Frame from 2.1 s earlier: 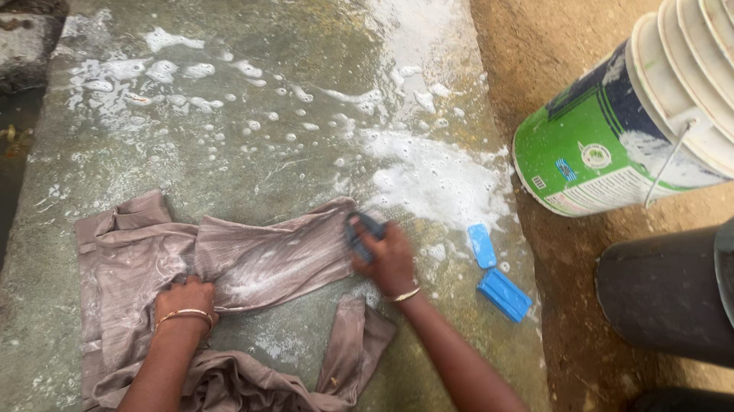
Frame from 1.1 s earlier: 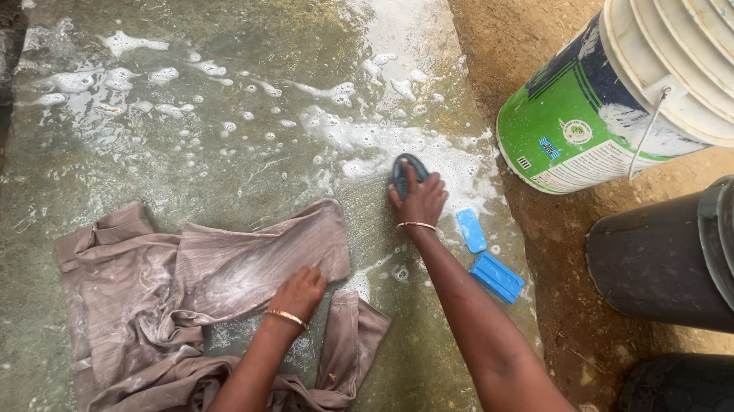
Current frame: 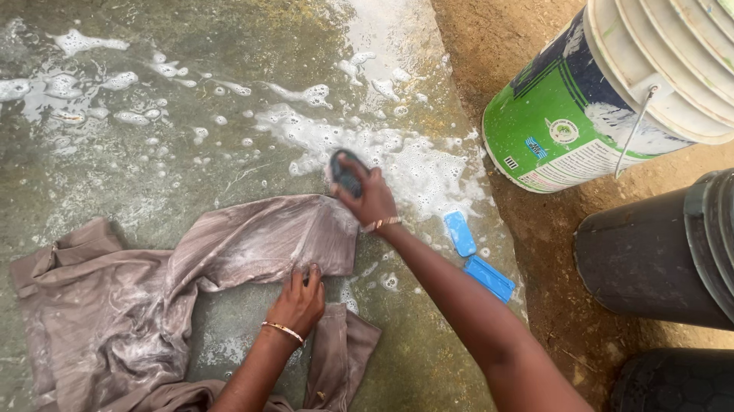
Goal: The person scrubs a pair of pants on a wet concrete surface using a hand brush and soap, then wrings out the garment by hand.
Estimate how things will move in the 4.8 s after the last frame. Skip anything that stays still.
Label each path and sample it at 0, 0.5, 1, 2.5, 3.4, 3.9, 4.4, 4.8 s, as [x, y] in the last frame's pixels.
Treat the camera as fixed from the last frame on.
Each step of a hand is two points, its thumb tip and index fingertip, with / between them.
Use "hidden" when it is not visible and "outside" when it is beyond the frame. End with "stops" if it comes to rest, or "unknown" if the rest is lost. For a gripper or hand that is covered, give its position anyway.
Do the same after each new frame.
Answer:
brown pants: [172, 298] [167, 288] [172, 286] [170, 284] [146, 239] [223, 152] [242, 157] [235, 171]
dark oval scrub brush: [346, 173] [323, 258] [359, 176] [340, 226] [340, 226] [340, 226] [387, 197] [340, 170]
left hand: [308, 298]/[310, 283] [309, 301]/[311, 285] [306, 303]/[310, 288] [300, 281]/[314, 268] unknown
right hand: [334, 191]/[340, 162] [327, 255]/[313, 237] [351, 200]/[345, 167] [341, 184]/[346, 154] [396, 79]/[384, 69] [383, 153]/[403, 97] [389, 220]/[405, 172] [324, 163]/[362, 130]

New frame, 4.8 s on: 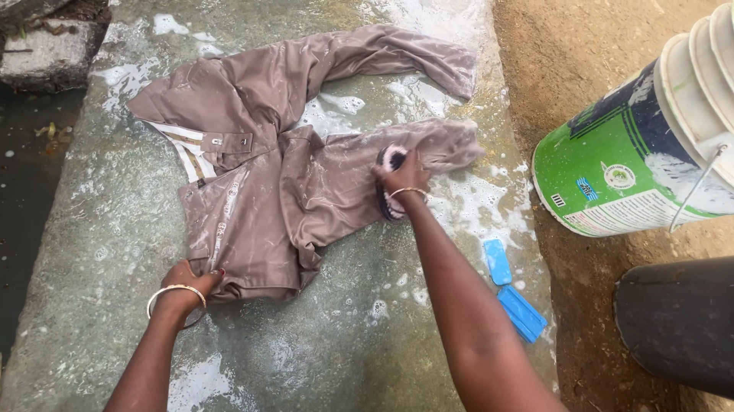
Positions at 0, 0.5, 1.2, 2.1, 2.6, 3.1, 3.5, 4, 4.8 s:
brown pants: [287, 166] [291, 184] [298, 181] [296, 178] [300, 179] [294, 175] [291, 182] stops
dark oval scrub brush: [392, 181] [530, 156] [388, 200] [281, 258] [214, 310] [288, 230] [472, 173] [352, 180] [454, 141]
left hand: [222, 275]/[190, 271] [247, 315]/[228, 318] [251, 322]/[236, 316] [237, 346]/[217, 352] [234, 344]/[217, 345] [236, 345]/[217, 352] [235, 338]/[218, 353] [220, 335]/[201, 340] [221, 349]/[200, 339]
right hand: [372, 172]/[413, 146] [506, 149]/[545, 133] [384, 209]/[384, 177] [300, 275]/[296, 274] [257, 298]/[241, 285] [290, 239]/[293, 231] [445, 178]/[453, 157] [354, 198]/[353, 190] [424, 151]/[431, 128]

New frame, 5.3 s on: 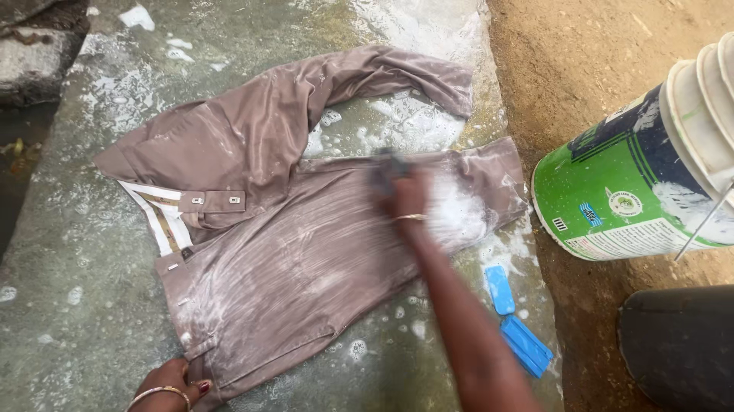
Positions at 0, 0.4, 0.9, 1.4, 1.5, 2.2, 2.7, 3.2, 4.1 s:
brown pants: [287, 206] [287, 199] [283, 206] [258, 247] [258, 250] [219, 253] [211, 244] [237, 245] [222, 253]
dark oval scrub brush: [388, 177] [221, 357] [479, 228] [245, 307] [424, 202] [438, 204] [175, 285] [166, 270] [409, 240]
left hand: [208, 384]/[184, 379] [200, 373]/[181, 364] [257, 372]/[284, 338] outside outside [164, 248]/[150, 210] [176, 350]/[132, 280] [190, 344]/[147, 279] [169, 347]/[128, 284]
right hand: [379, 193]/[374, 166] [247, 356]/[225, 333] [455, 234]/[475, 212] [271, 322]/[257, 300] [396, 217]/[407, 197] [423, 221]/[434, 189] [215, 298]/[187, 267] [207, 279]/[201, 257] [399, 235]/[408, 230]

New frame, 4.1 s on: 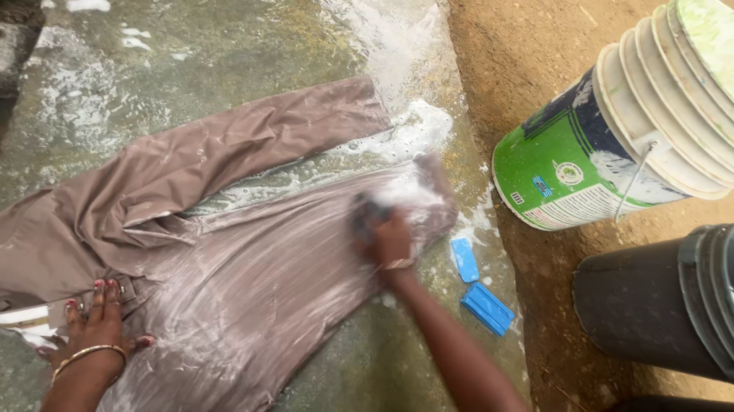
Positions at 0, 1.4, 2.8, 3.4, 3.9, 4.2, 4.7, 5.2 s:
brown pants: [201, 246] [227, 223] [203, 294] [201, 291] [194, 285] [205, 282] [200, 269] [227, 261]
dark oval scrub brush: [369, 217] [510, 259] [382, 210] [442, 199] [371, 213] [288, 281] [435, 228] [374, 198]
left hand: [155, 335]/[111, 278] [140, 356]/[151, 304] [182, 373]/[165, 345] [183, 367]/[158, 341] [179, 373]/[151, 352] [185, 362]/[165, 339] [238, 328]/[236, 280] [204, 270]/[200, 247]
right hand: [365, 217]/[373, 212] [501, 129]/[485, 116] [382, 209]/[383, 196] [413, 202]/[420, 177] [366, 212]/[371, 202] [292, 281]/[298, 283] [420, 236]/[428, 205] [376, 225]/[372, 176]

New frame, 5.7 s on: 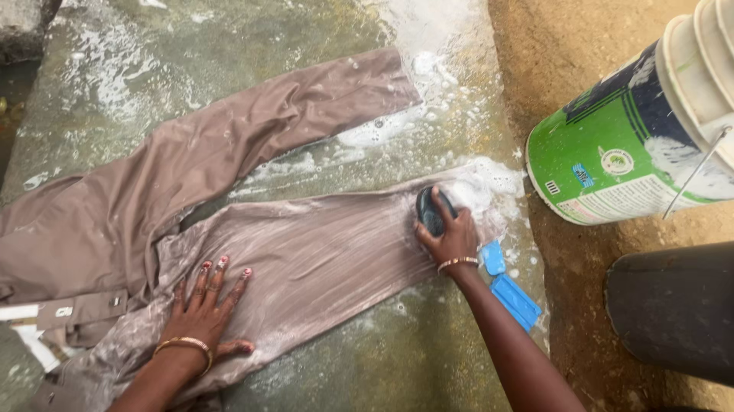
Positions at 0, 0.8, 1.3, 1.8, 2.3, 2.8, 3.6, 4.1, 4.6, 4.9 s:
brown pants: [201, 235] [203, 228] [195, 229] [197, 224] [210, 230] [209, 232] [172, 240] [172, 252] [173, 254] [178, 244]
dark oval scrub brush: [434, 211] [262, 263] [343, 200] [454, 178] [487, 216] [412, 233] [259, 286] [263, 309] [286, 317] [441, 224]
left hand: [250, 356]/[245, 276] [236, 360]/[224, 266] [241, 364]/[220, 268] [236, 366]/[213, 271] [257, 319]/[234, 275] [362, 299]/[375, 289] [240, 340]/[218, 327] [231, 337]/[216, 323] [231, 341]/[214, 325] [257, 337]/[265, 305]
right hand: [413, 223]/[429, 185] [262, 299]/[260, 264] [329, 214]/[341, 186] [436, 194]/[456, 168] [468, 227]/[483, 197] [395, 250]/[409, 220] [279, 296]/[274, 270] [279, 321]/[272, 293] [297, 334]/[291, 303] [427, 241]/[440, 210]

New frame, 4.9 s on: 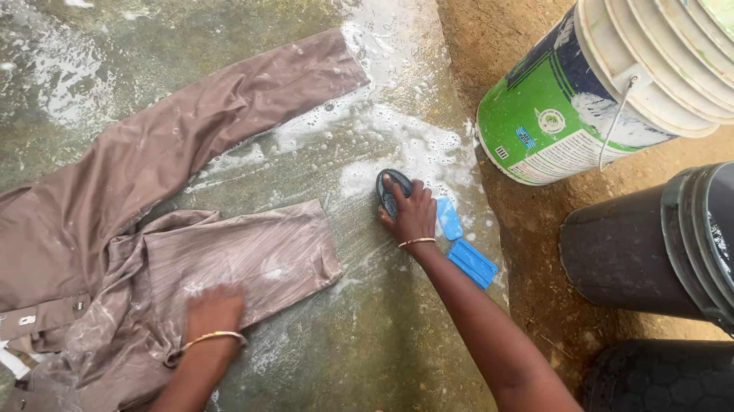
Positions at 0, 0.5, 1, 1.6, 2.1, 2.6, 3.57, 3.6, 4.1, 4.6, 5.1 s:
brown pants: [138, 240] [135, 248] [126, 244] [129, 239] [132, 236] [161, 234] [273, 242] [277, 248] [291, 275] [298, 260] [282, 256]
dark oval scrub brush: [393, 192] [308, 263] [343, 174] [282, 284] [326, 90] [322, 111] [357, 176] [363, 177] [365, 189] [359, 163] [337, 173]
left hand: [229, 320]/[234, 290] [285, 347]/[295, 327] [279, 349]/[282, 335] [272, 352]/[274, 340] [201, 291]/[201, 257] [284, 287]/[275, 255] [313, 283]/[319, 277] [321, 288]/[325, 285] [207, 312]/[174, 324] [177, 219]/[136, 211] [166, 306]/[144, 321]
right hand: [383, 211]/[390, 179] [313, 286]/[294, 277] [330, 188]/[327, 164] [291, 264]/[299, 253] [329, 64]/[331, 57] [311, 130]/[320, 92] [351, 194]/[355, 153] [355, 196]/[360, 155] [357, 210]/[362, 170] [350, 185]/[353, 151] [330, 194]/[327, 159]

